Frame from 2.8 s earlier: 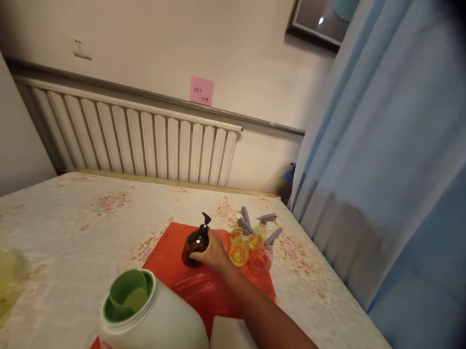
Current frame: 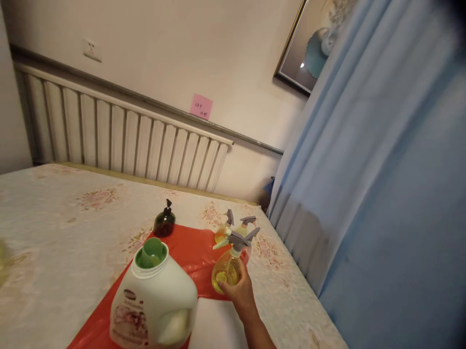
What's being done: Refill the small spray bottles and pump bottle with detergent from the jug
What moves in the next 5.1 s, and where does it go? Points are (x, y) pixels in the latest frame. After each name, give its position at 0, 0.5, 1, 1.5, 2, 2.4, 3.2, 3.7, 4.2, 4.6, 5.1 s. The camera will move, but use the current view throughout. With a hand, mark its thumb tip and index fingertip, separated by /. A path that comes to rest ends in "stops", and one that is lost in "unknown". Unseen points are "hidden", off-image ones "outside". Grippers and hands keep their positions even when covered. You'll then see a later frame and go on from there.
yellow spray bottle: (226, 275) outside outside outside outside outside outside outside outside outside (217, 276)
grey spray head with pale yellow trigger: (239, 239) (234, 335) outside outside outside outside (242, 333) (240, 321) (202, 322) outside outside
right hand: (220, 280)/(232, 255) outside/(221, 335) outside outside outside outside outside outside outside outside/(232, 321) (215, 294)/(212, 253)

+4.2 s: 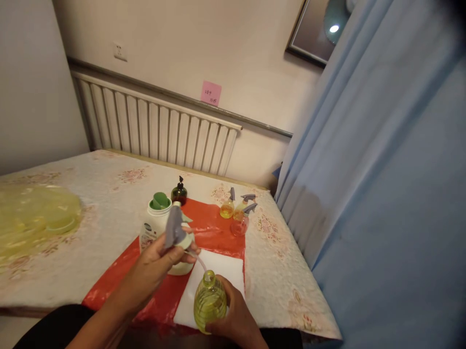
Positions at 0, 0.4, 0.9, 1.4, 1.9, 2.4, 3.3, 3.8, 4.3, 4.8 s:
yellow spray bottle: (210, 304) (219, 281) (204, 222) (190, 205) (188, 201) (187, 200) (187, 199) (186, 197) (182, 195) (178, 193)
grey spray head with pale yellow trigger: (175, 227) (107, 254) (99, 285) (106, 284) stops
left hand: (186, 244)/(188, 235) (126, 262)/(128, 249) (109, 299)/(108, 274) (113, 297)/(114, 274) (113, 296)/(118, 274) stops
right hand: (205, 333)/(208, 278) (217, 300)/(218, 260) (202, 235)/(202, 210) (196, 216)/(191, 192) (197, 209)/(188, 189) (197, 206)/(187, 190) (200, 205)/(188, 188) (199, 202)/(188, 187) (198, 197)/(186, 184) (194, 194)/(180, 181)

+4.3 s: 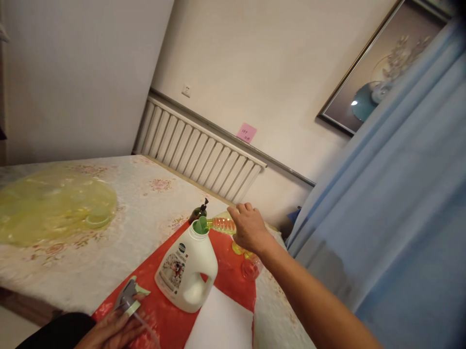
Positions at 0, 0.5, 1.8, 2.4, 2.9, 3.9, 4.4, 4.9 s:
yellow spray bottle: (226, 223) (223, 220) (220, 221) (231, 269) (234, 302) (228, 310) (231, 314) (234, 321)
grey spray head with pale yellow trigger: (127, 295) (128, 295) (125, 296) (135, 256) (174, 241) (216, 271) (216, 270) (226, 272)
left hand: (132, 313)/(138, 291) (132, 312)/(138, 288) (130, 312)/(136, 289) (156, 268)/(157, 252) (195, 252)/(190, 235) (229, 290)/(225, 273) (228, 288)/(225, 272) (237, 293)/(237, 283)
right hand: (240, 230)/(230, 213) (238, 226)/(228, 209) (233, 228)/(224, 211) (224, 287)/(232, 253) (231, 330)/(237, 278) (219, 345)/(228, 289) (219, 346)/(228, 294) outside/(226, 302)

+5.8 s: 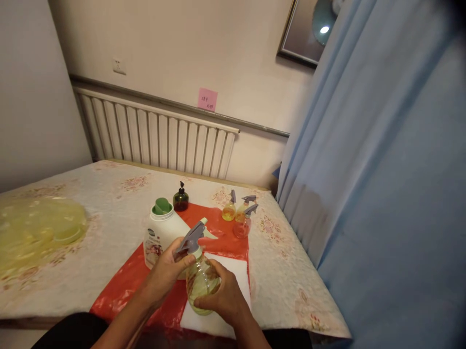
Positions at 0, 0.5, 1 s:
grey spray head with pale yellow trigger: (192, 239) (199, 239) (202, 244)

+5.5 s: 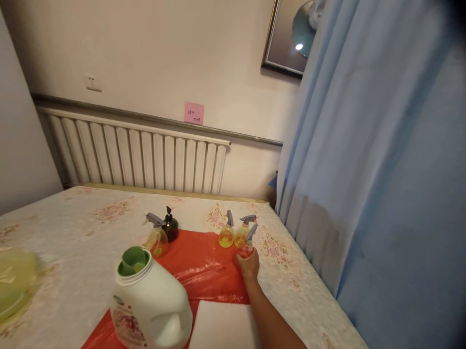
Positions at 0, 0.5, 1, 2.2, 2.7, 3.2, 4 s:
pink spray bottle: (245, 252) (255, 261) (237, 336) outside outside outside outside
grey spray head with green trigger: (251, 233) (264, 235) (250, 280) (206, 339) stops
right hand: (240, 253)/(248, 248) (251, 260)/(262, 249) outside/(236, 306) outside outside outside outside

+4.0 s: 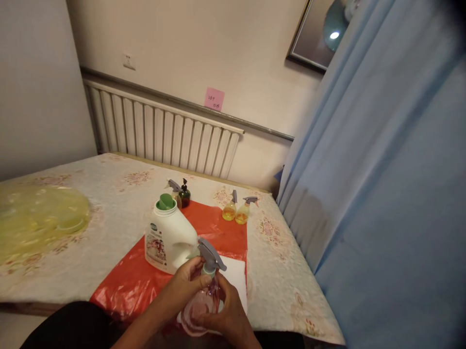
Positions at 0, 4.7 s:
pink spray bottle: (201, 306) (187, 198)
grey spray head with green trigger: (210, 256) (107, 284)
left hand: (215, 274)/(217, 265) (116, 284)/(124, 271)
right hand: (199, 321)/(203, 270) (198, 202)/(187, 188)

